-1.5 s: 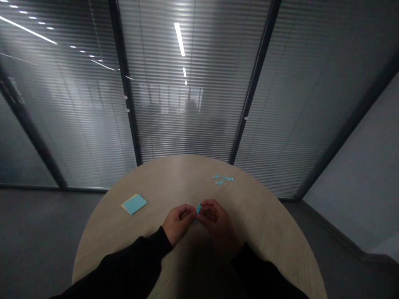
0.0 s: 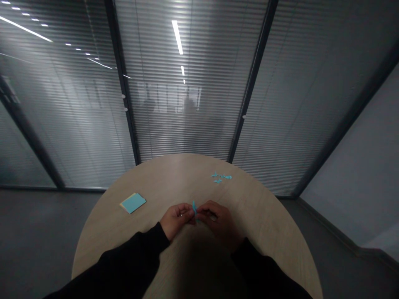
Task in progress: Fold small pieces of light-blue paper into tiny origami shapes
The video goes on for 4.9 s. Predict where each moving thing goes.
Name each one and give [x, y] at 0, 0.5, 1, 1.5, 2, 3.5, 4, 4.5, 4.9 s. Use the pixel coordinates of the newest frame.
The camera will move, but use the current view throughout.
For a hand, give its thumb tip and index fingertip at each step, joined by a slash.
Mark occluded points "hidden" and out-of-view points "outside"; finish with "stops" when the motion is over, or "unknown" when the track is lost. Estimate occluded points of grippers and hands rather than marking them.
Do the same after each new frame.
left hand: [195, 212]/[194, 214] [196, 209]/[194, 212] [195, 209]/[193, 209] [195, 208]/[193, 206] [196, 210]/[194, 208] [197, 211]/[193, 211] [198, 212]/[194, 210] [196, 209]/[195, 209] [200, 213]/[197, 214]

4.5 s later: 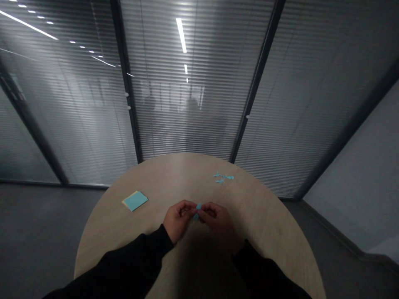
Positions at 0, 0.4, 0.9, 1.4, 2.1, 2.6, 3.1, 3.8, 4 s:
left hand: [198, 209]/[197, 209] [201, 213]/[199, 214] [201, 214]/[196, 218] [201, 218]/[197, 219] [200, 214]/[196, 212] [197, 211]/[194, 207] [197, 210]/[194, 210] [197, 209]/[193, 208] [197, 209]/[193, 206]
right hand: [198, 211]/[199, 213] [200, 209]/[200, 212] [198, 212]/[199, 215] [200, 211]/[201, 215] [204, 205]/[206, 210] [203, 206]/[203, 209] [202, 207]/[202, 211] [201, 208]/[202, 200] [201, 209]/[198, 210]

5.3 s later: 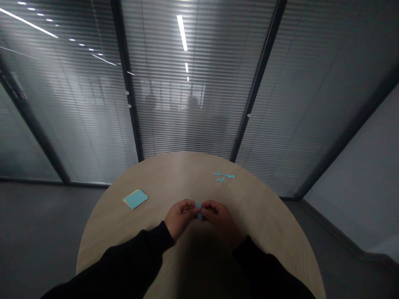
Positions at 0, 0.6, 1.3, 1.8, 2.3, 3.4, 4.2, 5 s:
left hand: [200, 210]/[197, 208] [200, 209]/[195, 208] [196, 210]/[197, 209] [198, 211]/[198, 206] [197, 206]/[196, 200] [199, 208]/[198, 210] stops

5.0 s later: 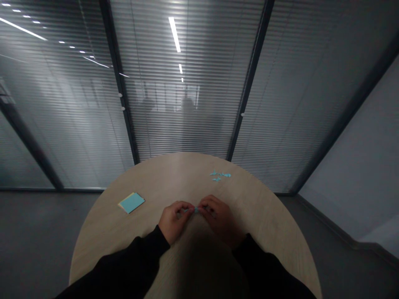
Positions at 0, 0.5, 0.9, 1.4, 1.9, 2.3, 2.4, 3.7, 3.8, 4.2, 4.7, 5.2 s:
left hand: [193, 209]/[194, 210] [195, 212]/[194, 212] [195, 211]/[195, 213] [195, 211]/[196, 211] [194, 208]/[193, 208] [194, 211]/[194, 210] [194, 211]/[193, 210] [196, 214]/[193, 217] [197, 215]/[192, 218] [198, 215]/[194, 216] stops

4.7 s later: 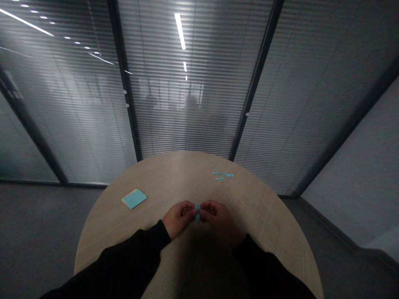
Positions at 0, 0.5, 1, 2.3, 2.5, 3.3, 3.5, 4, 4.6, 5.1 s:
right hand: [197, 210]/[199, 211] [198, 208]/[200, 212] [198, 208]/[199, 209] [198, 211]/[198, 210] [198, 211]/[201, 213] [199, 206]/[201, 213] [201, 203]/[203, 209] [202, 202]/[203, 208] [200, 204]/[202, 210] [197, 209]/[198, 212]

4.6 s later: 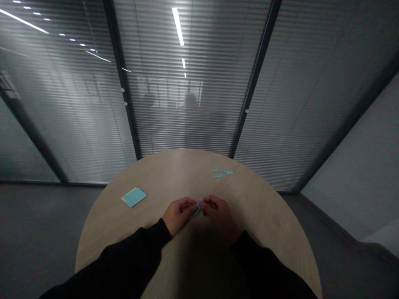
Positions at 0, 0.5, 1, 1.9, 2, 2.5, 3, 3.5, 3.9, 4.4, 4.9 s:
light-blue folded paper piece: [198, 208] [196, 204] [199, 206] [198, 203] stops
left hand: [200, 206]/[199, 207] [197, 202]/[195, 206] [199, 204]/[197, 210] [197, 201]/[197, 202] stops
right hand: [200, 201]/[202, 208] [197, 206]/[198, 209] [200, 207]/[201, 211] [198, 203]/[200, 209] [197, 204]/[200, 209] [197, 201]/[199, 208] [200, 198]/[198, 206] [198, 203]/[199, 198] [199, 208]/[194, 204] [198, 210]/[194, 205] [197, 205]/[197, 204]

